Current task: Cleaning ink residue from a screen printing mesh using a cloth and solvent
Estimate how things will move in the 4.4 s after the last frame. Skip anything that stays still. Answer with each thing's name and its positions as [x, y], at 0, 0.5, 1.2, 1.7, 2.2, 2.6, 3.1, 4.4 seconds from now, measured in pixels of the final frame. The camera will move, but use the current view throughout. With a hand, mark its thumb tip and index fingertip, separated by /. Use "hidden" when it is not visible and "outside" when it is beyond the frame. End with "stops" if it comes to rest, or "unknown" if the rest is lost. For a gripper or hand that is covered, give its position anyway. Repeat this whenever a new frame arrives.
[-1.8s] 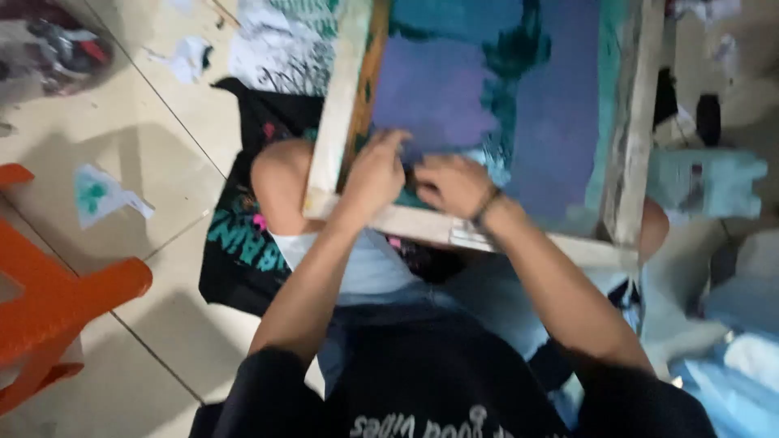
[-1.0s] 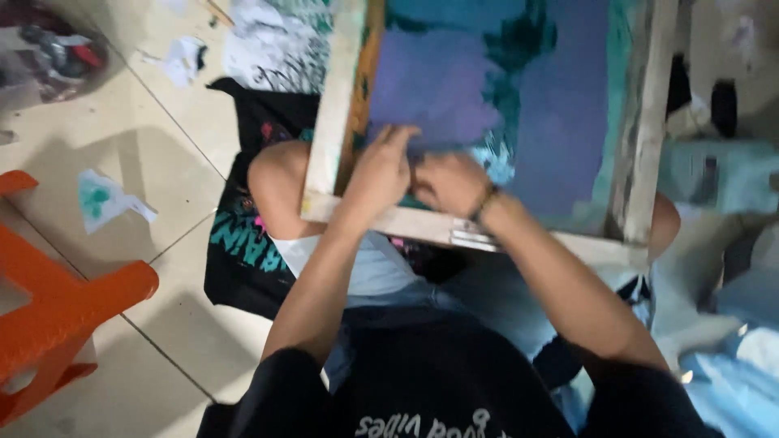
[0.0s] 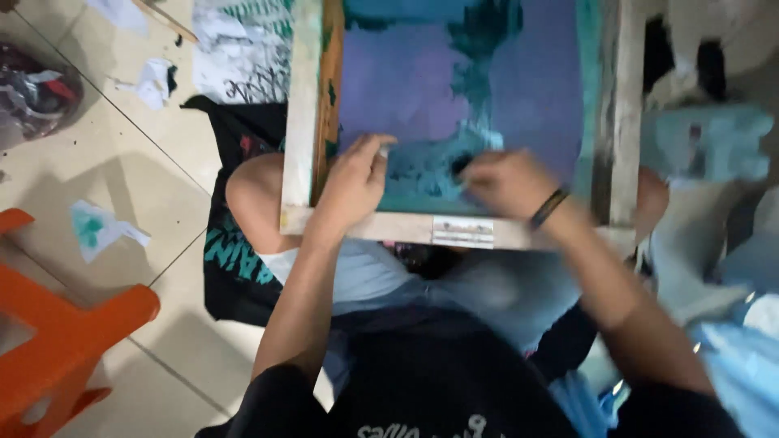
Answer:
black cleaning cloth: [461, 167] [450, 172] [468, 128] [459, 125] [423, 167] [462, 158] [424, 147] [408, 159]
left hand: [384, 158]/[400, 141] [387, 158]/[396, 141] [389, 160]/[395, 140] [394, 164]/[400, 145] [406, 170]/[414, 145] [416, 101]/[415, 76] [415, 112]/[423, 95] [419, 104]/[426, 91]
right hand: [467, 188]/[468, 182] [457, 174]/[456, 168] [471, 138]/[474, 139] [461, 143]/[461, 135] [438, 182]/[431, 177] [474, 168]/[475, 177] [433, 162]/[428, 152] [424, 173]/[426, 176]

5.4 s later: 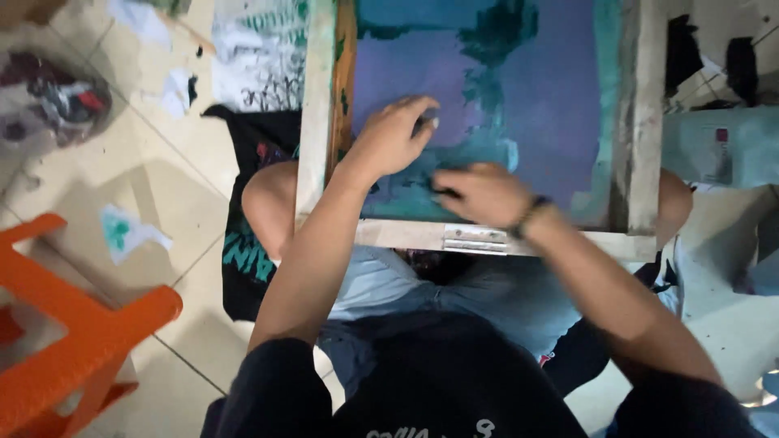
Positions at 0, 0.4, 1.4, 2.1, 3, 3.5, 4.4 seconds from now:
black cleaning cloth: [439, 186] [432, 136] [471, 94] [493, 80] [462, 112] [506, 52] [490, 135]
left hand: [431, 125]/[438, 105] [425, 126]/[433, 107] [445, 118]/[452, 111] [442, 119]/[446, 111] [427, 105]/[435, 98] [425, 102]/[438, 95] [416, 106]/[427, 97]
right hand: [443, 200]/[437, 190] [447, 165]/[447, 158] [478, 111]/[476, 109] [509, 85]/[491, 85] [470, 131]/[465, 123] [507, 54]/[506, 52] [501, 131]/[491, 118]

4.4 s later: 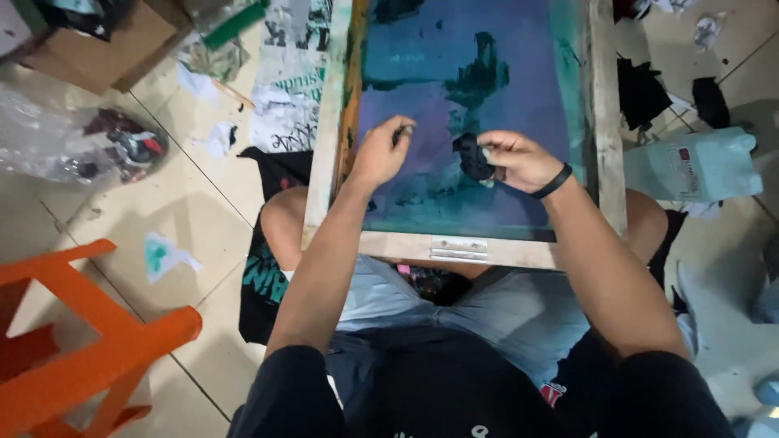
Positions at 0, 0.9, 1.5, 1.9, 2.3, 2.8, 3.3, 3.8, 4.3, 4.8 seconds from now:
black cleaning cloth: [472, 157] [386, 208] [393, 207] [378, 199] [372, 208] [409, 208] [482, 173] [486, 153] [463, 165] [456, 166]
left hand: [407, 134]/[417, 128] [403, 129]/[412, 123] [405, 134]/[411, 126] [398, 134]/[409, 122] [402, 130]/[409, 121] [405, 132]/[414, 123] [408, 137]/[415, 126] [398, 133]/[404, 128] [426, 153]/[437, 139] [423, 152]/[432, 139]
right hand: [482, 154]/[471, 143] [401, 215]/[401, 214] [403, 215]/[410, 217] [390, 208]/[389, 209] [387, 223]/[377, 224] [424, 221]/[410, 216] [502, 176]/[492, 170] [486, 145]/[481, 139] [471, 160]/[460, 149] [459, 157]/[451, 148]

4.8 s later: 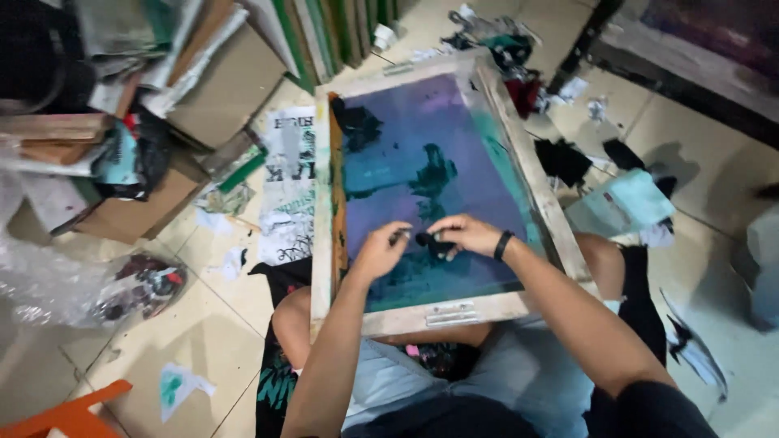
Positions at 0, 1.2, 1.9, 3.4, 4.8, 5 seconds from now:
black cleaning cloth: [436, 243] [426, 247] [431, 246] [442, 280] [419, 286] [409, 292]
left hand: [405, 236]/[411, 225] [406, 236]/[413, 229] [412, 248]/[419, 240] [389, 235]/[395, 225] [401, 232]/[408, 226] [384, 230]/[390, 225]
right hand: [436, 235]/[429, 229] [427, 243]/[420, 240] [430, 245]/[424, 238] [454, 280]/[433, 281] [424, 292]/[422, 296] [412, 298]/[417, 300]

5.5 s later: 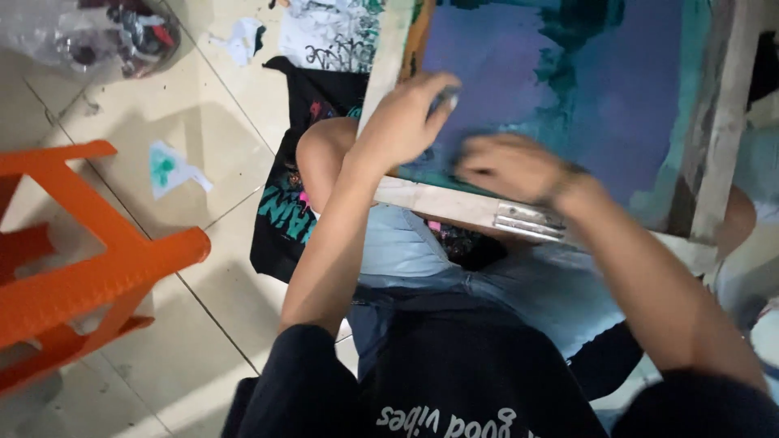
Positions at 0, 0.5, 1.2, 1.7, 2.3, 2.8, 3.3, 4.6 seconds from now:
black cleaning cloth: [460, 161] [474, 161] [494, 178] [539, 166] [531, 191] [565, 145] [553, 150] [563, 157]
left hand: [451, 99]/[459, 85] [402, 137]/[430, 120] [422, 137]/[435, 124] [429, 143]/[435, 129] [524, 88]/[537, 79] [521, 92]/[532, 88] [522, 117]/[536, 109] [514, 90]/[525, 85]
right hand: [463, 176]/[462, 180] [475, 175]/[478, 176] [496, 187]/[495, 188] [543, 179]/[536, 176] [532, 198]/[520, 195] [573, 156]/[556, 145] [561, 168]/[552, 163] [564, 168]/[553, 165]

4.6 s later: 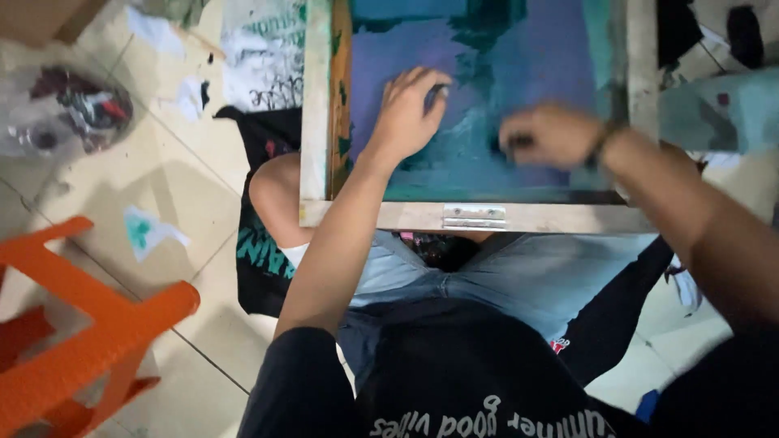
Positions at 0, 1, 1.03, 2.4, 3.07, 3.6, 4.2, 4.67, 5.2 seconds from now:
black cleaning cloth: [509, 144] [488, 109] [492, 107] [478, 112] outside [768, 74] [693, 76] [614, 57] [394, 122]
translucent plastic solvent jug: [721, 114] [721, 114] [721, 114] [721, 114] [710, 111] [676, 104] [641, 108] [663, 89] outside
left hand: [441, 94]/[451, 87] [441, 101]/[454, 86] [444, 103]/[457, 87] [468, 124]/[469, 93] outside [764, 87]/[764, 67] [708, 78]/[706, 71] [621, 35]/[630, 69] [389, 121]/[399, 101]
right hand: [512, 154]/[502, 153] [494, 103]/[487, 99] [497, 101]/[489, 96] [485, 123]/[477, 99] outside [751, 110]/[751, 120] [711, 124]/[702, 135] [714, 96]/[720, 105] outside

